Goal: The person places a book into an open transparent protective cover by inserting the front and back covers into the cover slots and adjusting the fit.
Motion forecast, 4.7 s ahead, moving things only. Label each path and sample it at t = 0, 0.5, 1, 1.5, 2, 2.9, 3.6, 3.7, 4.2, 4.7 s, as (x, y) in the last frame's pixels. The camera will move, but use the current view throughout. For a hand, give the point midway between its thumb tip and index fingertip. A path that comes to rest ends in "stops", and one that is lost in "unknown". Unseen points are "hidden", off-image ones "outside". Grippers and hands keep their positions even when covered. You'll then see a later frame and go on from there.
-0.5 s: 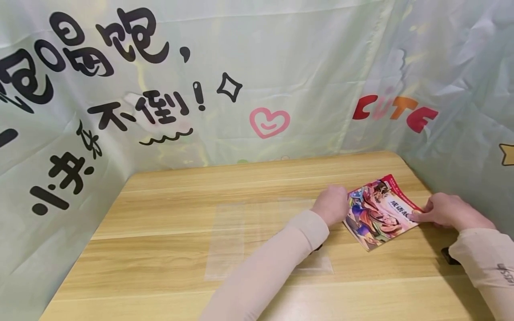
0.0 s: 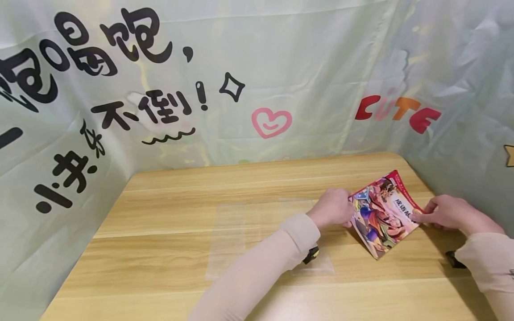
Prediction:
colorful Chinese storybook: (384, 214) (382, 209) (374, 200) (357, 200) (338, 214) (311, 231) (300, 232) (300, 232) (297, 230) (294, 233)
left hand: (357, 208) (353, 199) (344, 203) (328, 214) (312, 243) (290, 278) (282, 275) (281, 275) (280, 274) (277, 275)

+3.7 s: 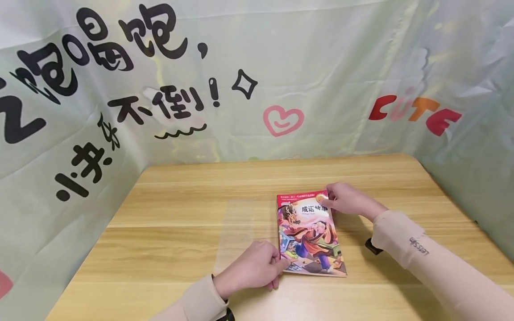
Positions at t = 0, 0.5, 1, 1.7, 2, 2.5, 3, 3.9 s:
transparent plastic book cover: (271, 234) (271, 234) (271, 234) (271, 234) (271, 234) (268, 229) (272, 225) (270, 216)
left hand: (289, 273) (287, 272) (284, 273) (284, 275) (285, 282) (288, 277) (295, 273) (288, 246)
right hand: (328, 204) (327, 202) (322, 203) (320, 205) (319, 204) (321, 203) (326, 195) (327, 186)

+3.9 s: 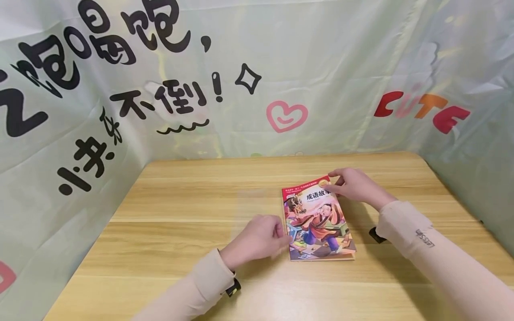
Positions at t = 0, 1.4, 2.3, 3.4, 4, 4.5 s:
colorful Chinese storybook: (316, 220) (316, 220) (313, 220) (311, 222) (309, 222) (305, 221)
transparent plastic book cover: (275, 212) (279, 224) (277, 224) (270, 224) (266, 223) (259, 221)
left hand: (291, 243) (265, 219) (263, 215) (266, 219) (266, 212) (265, 213)
right hand: (331, 183) (331, 186) (309, 182) (285, 209) (285, 209) (280, 213)

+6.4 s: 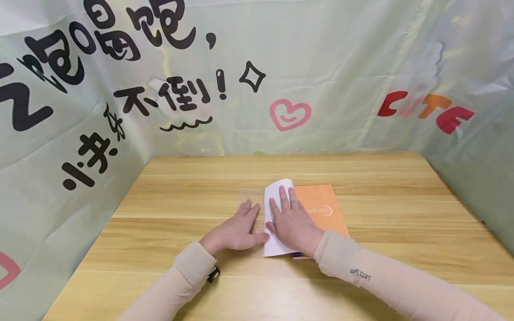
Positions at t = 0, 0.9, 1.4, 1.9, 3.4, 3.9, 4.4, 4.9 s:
colorful Chinese storybook: (304, 219) (301, 219) (301, 219) (300, 220) (297, 220) (295, 220) (290, 220) (286, 220)
transparent plastic book cover: (257, 218) (251, 223) (252, 223) (251, 223) (244, 202) (242, 199) (239, 198) hidden
right hand: (274, 213) (276, 207) (290, 216) (292, 221) (286, 224) (285, 224) (278, 225) (272, 228)

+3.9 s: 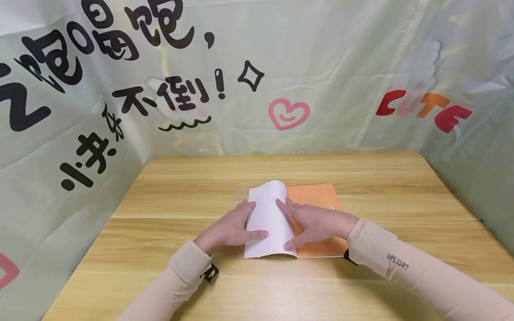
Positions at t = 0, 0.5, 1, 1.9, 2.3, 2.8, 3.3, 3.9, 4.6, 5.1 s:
colorful Chinese storybook: (294, 219) (290, 220) (285, 220) (283, 220) (285, 220) (285, 220) (285, 220) (287, 219) stops
transparent plastic book cover: (241, 199) (238, 197) hidden hidden hidden hidden hidden (339, 251) (340, 242) (326, 228)
left hand: (264, 218) (262, 218) (257, 218) (256, 220) (255, 224) (256, 226) (257, 226) (257, 226) (262, 224) (262, 224)
right hand: (284, 223) (278, 225) (271, 228) (295, 211) (319, 202) (320, 195) (318, 193) (324, 184) (329, 188) (309, 182)

